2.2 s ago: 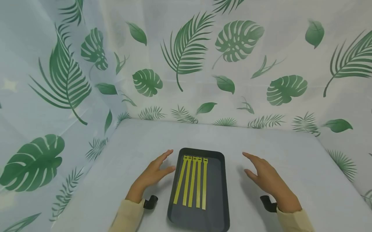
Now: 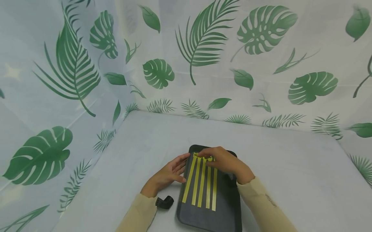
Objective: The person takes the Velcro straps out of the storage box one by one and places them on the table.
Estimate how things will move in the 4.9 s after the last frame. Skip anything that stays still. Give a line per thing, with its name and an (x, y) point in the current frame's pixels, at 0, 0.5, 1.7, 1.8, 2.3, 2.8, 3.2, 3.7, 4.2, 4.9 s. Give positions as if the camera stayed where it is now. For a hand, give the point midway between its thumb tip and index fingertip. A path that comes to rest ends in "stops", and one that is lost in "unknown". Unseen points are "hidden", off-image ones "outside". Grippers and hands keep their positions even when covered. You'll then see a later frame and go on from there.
yellow Velcro strap: (189, 178) (189, 178) (190, 177) (189, 177) (193, 164) (197, 157) (210, 153) (227, 155) (247, 161) (252, 176)
right hand: (208, 160) (200, 164) (199, 166) (199, 165) (199, 162) (204, 158) (217, 155) (233, 155) (253, 159) (258, 174)

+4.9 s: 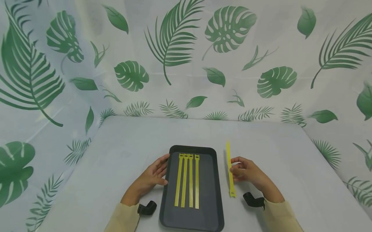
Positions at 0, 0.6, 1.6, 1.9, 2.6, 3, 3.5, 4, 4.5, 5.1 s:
yellow Velcro strap: (230, 169) (230, 176) (228, 174) stops
right hand: (235, 167) (236, 172) (230, 160) (223, 157) (205, 155) (196, 157) (187, 162) (183, 165) (180, 167) (179, 169)

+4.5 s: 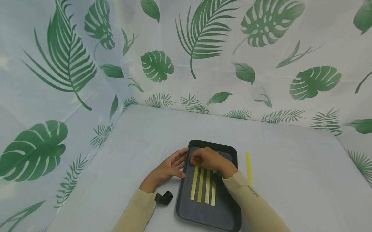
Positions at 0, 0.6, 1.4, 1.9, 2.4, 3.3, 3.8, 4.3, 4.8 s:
yellow Velcro strap: (195, 175) (196, 175) (198, 167) (202, 161) (207, 158) (221, 157) (234, 158) (247, 163) (258, 168)
right hand: (200, 164) (198, 165) (204, 163) (208, 160) (213, 159) (227, 156) (239, 156) (253, 161) (263, 165)

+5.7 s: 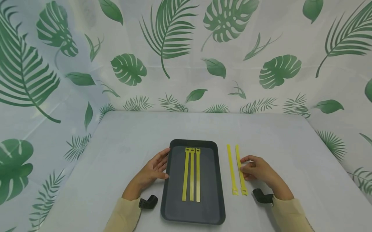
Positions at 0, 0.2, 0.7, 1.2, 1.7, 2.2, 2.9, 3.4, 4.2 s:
right hand: (246, 166) (248, 166) (246, 161) (237, 158) (229, 156) (220, 154) (204, 154) (196, 157) (190, 162)

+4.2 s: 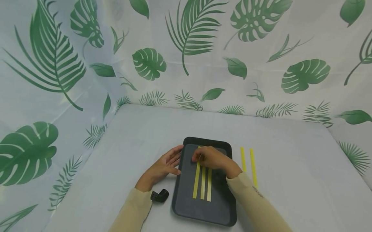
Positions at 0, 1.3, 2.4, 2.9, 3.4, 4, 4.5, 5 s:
yellow Velcro strap: (198, 172) (197, 163) (206, 156) (217, 153) (230, 155) (245, 159) (255, 164) (264, 170)
right hand: (203, 161) (202, 161) (214, 157) (222, 153) (236, 155) (251, 158) (260, 160) (269, 166)

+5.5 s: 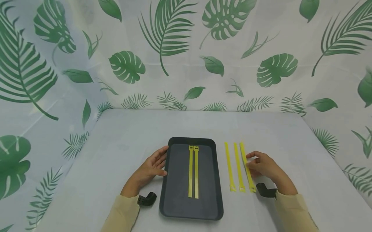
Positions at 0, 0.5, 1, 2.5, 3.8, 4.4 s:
right hand: (252, 161) (254, 162) (246, 159) (216, 154) (197, 160) (196, 161)

